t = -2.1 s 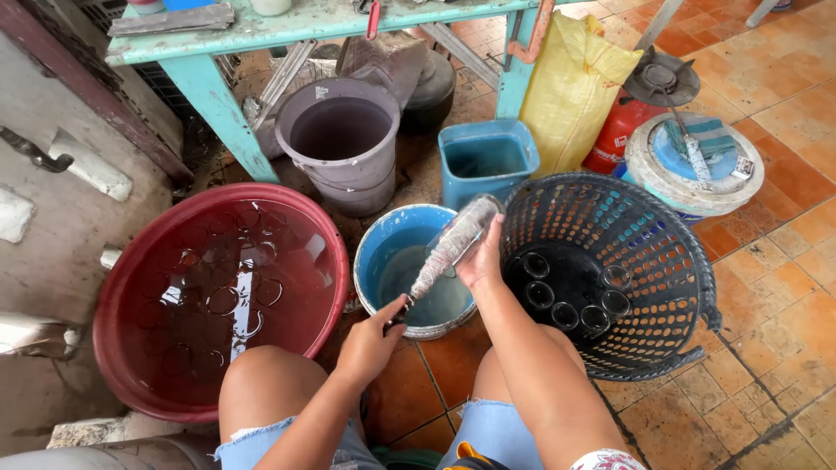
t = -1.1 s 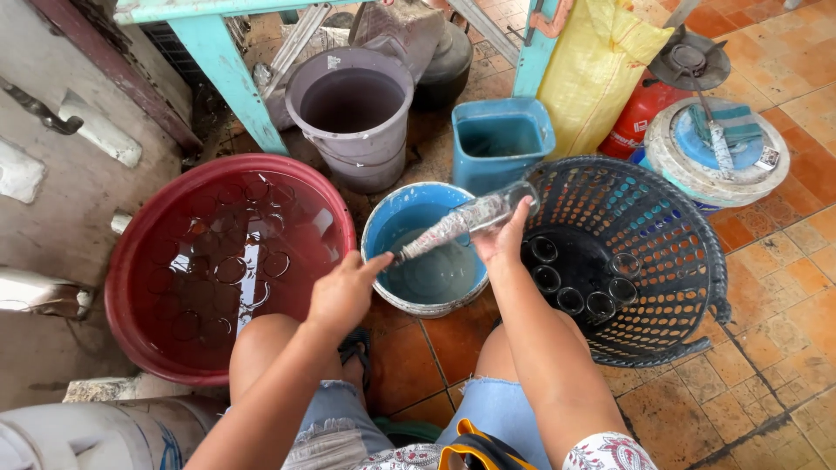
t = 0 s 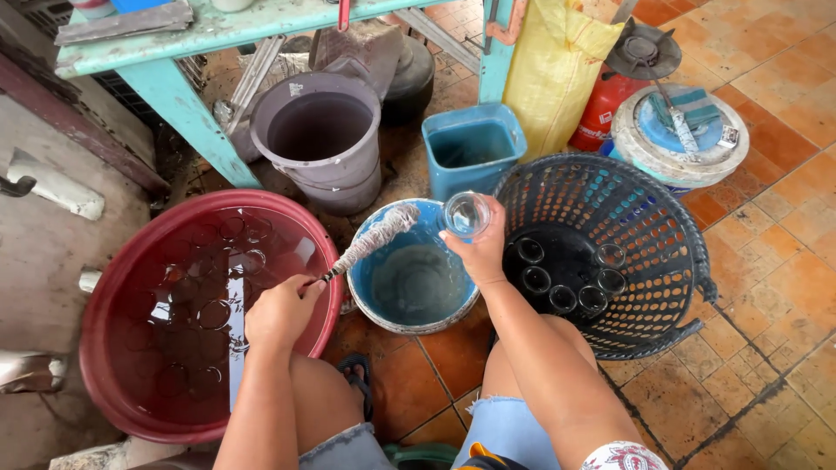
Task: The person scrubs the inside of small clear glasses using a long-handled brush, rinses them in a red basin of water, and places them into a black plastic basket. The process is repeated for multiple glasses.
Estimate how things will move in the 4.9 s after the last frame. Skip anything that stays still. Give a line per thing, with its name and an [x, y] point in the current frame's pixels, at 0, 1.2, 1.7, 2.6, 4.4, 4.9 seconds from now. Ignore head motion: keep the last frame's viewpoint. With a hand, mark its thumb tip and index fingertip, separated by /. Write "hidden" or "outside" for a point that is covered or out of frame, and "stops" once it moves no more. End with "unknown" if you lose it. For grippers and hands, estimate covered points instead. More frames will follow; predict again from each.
long-handled brush wrapped in white string: [363, 245] [381, 238] [365, 225] [366, 229] hidden hidden
small clear glass: [466, 217] [469, 221] [453, 240] [428, 248] [590, 235] [595, 235]
right hand: [436, 236]/[480, 199] [444, 233]/[487, 207] [431, 251]/[467, 224] [423, 275]/[425, 226] [579, 248]/[591, 220] [581, 240]/[601, 213]

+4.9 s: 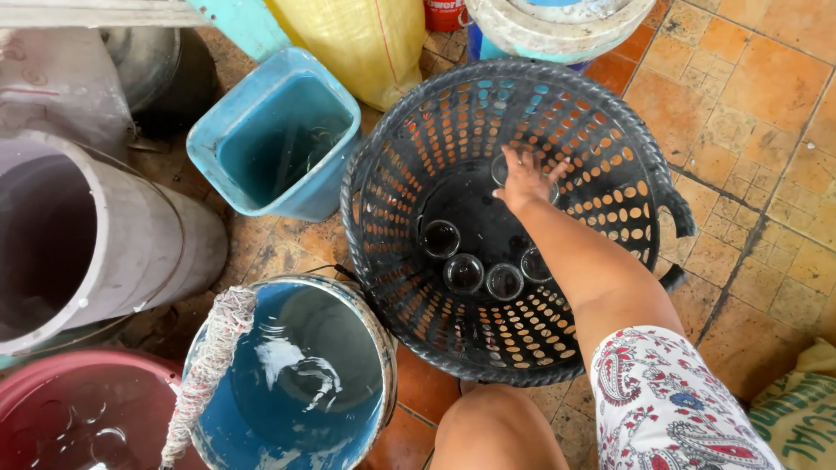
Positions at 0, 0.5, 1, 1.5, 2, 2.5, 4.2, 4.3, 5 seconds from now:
long-handled brush wrapped in white string: hidden [205, 397] [219, 458] [272, 427] [274, 452] [264, 450] [291, 400] [296, 409] outside
right hand: [496, 194]/[506, 143] [477, 210]/[496, 140] [270, 463]/[255, 411] [271, 419]/[285, 408] [272, 454]/[284, 422] outside/[304, 390] [273, 435]/[307, 354] [276, 439]/[308, 357] [224, 457]/[253, 371]

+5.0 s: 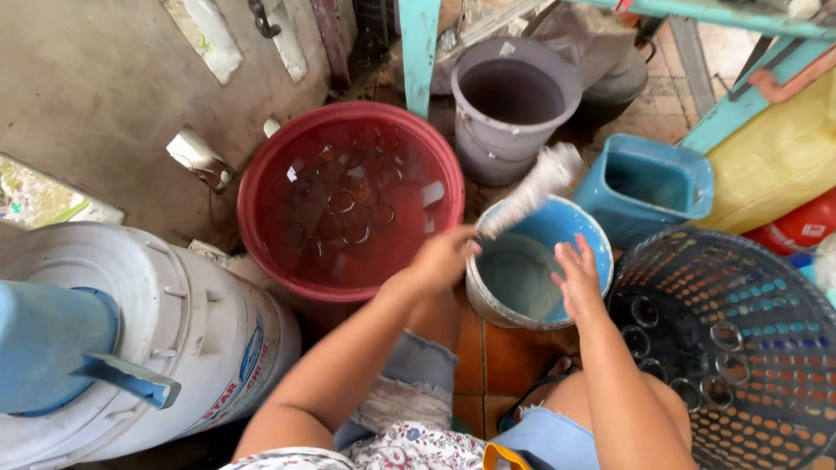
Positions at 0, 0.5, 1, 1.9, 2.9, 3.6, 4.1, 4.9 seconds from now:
long-handled brush wrapped in white string: [517, 205] [379, 149] [361, 163] hidden [397, 233] [402, 229] stops
left hand: [478, 245]/[477, 232] [354, 164]/[355, 159] [394, 148]/[388, 149] [421, 184]/[425, 183] [382, 247]/[380, 247] [380, 254]/[386, 244] [377, 258]/[374, 250] [373, 259]/[373, 253]
right hand: [557, 244]/[582, 236] [553, 256]/[568, 249] [541, 252]/[549, 244] [540, 252]/[549, 239] [551, 248]/[561, 240] [543, 254]/[552, 244] [537, 257]/[547, 247] [534, 257]/[544, 249]

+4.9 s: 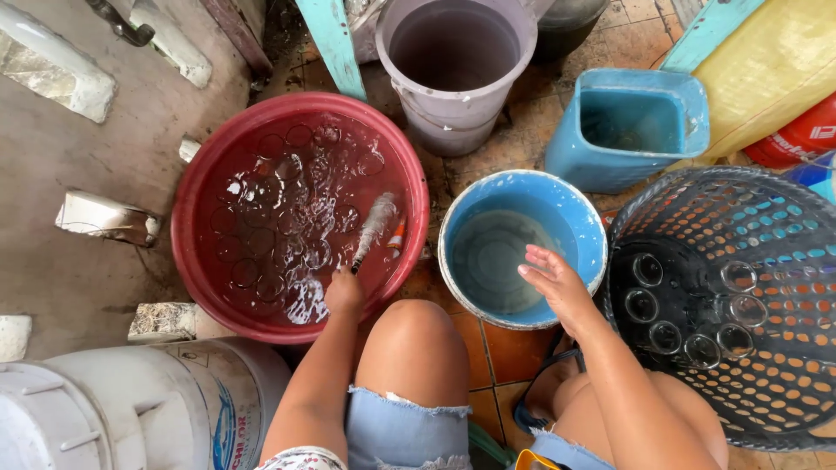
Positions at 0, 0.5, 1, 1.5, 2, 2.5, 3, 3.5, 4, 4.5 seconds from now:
long-handled brush wrapped in white string: [370, 232] [373, 235] [371, 224] [364, 230] [345, 212] [319, 236] [317, 275] [355, 211] [495, 261] [476, 245]
small clear glass: [380, 217] [382, 219] [384, 200] [384, 202] [385, 175] [361, 177] [382, 177] [558, 223] [566, 239] [562, 251]
left hand: [349, 278]/[348, 270] [358, 271]/[356, 264] [356, 276]/[350, 274] [343, 283]/[338, 279] [306, 259]/[301, 249] [290, 291]/[287, 282] [293, 332]/[293, 329] [325, 278]/[319, 269] [478, 264]/[466, 267] [438, 297]/[434, 283]
right hand: [517, 267]/[528, 247] [513, 268]/[524, 248] [516, 268]/[528, 249] [504, 263]/[518, 243] [411, 149]/[434, 152] [356, 161]/[412, 120] [367, 192]/[404, 108] [609, 219]/[603, 230] [594, 251]/[560, 259] [592, 231]/[552, 242]

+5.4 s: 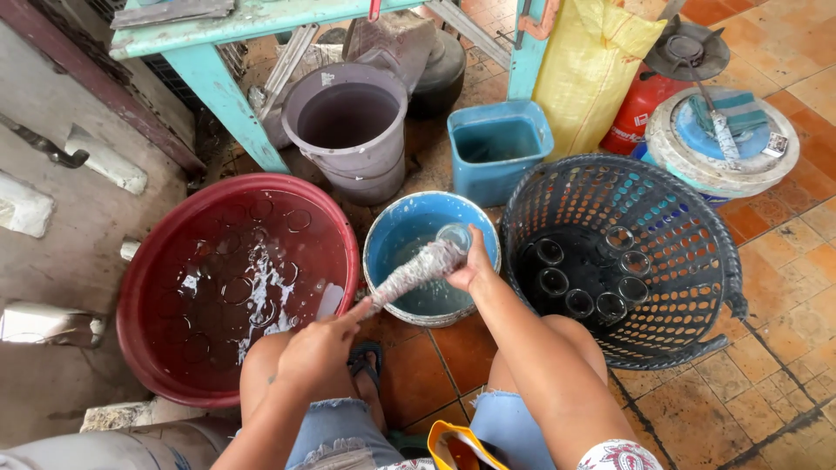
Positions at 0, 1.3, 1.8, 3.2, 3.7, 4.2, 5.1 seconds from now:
long-handled brush wrapped in white string: [405, 278] [391, 264] [409, 266] [429, 276] [431, 281] [429, 269] [412, 279]
small clear glass: [452, 244] [451, 245] [452, 243] [458, 221] [461, 217] [461, 214] [464, 221]
left hand: [358, 328]/[370, 310] [359, 320]/[363, 293] [364, 319]/[379, 286] [382, 338]/[399, 303] [388, 345]/[402, 309] [393, 330]/[399, 297] [391, 308]/[398, 290]
right hand: [470, 221]/[438, 237] [470, 224]/[443, 245] [467, 220]/[441, 234] [473, 223]/[447, 239] [479, 219]/[456, 225] [482, 214]/[457, 237] [477, 221]/[465, 216]

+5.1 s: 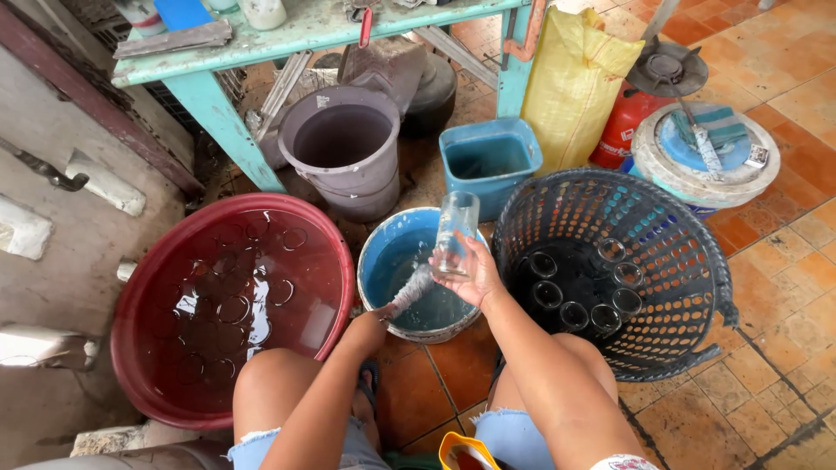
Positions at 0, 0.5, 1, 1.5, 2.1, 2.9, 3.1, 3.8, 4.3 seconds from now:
long-handled brush wrapped in white string: [408, 294] [420, 288] [423, 293] [421, 287] [423, 293] [403, 276] [424, 291] [403, 246] [392, 237]
small clear glass: [456, 235] [457, 236] [452, 232] [455, 230] [467, 235] [468, 238] [471, 234] [435, 247] [436, 251]
left hand: [387, 323]/[394, 305] [382, 349]/[394, 315] [380, 357]/[394, 322] [386, 352]/[395, 317] [384, 351]/[393, 320] [373, 333]/[377, 309] [382, 351]/[394, 320] [378, 302]/[382, 272] [371, 292]/[372, 265]
right hand: [469, 234]/[457, 230] [472, 233]/[445, 246] [469, 230]/[440, 243] [467, 224]/[446, 236] [476, 228]/[476, 237] [477, 230]/[471, 237] [474, 229]/[454, 232] [452, 231]/[440, 237] [447, 242]/[440, 246]

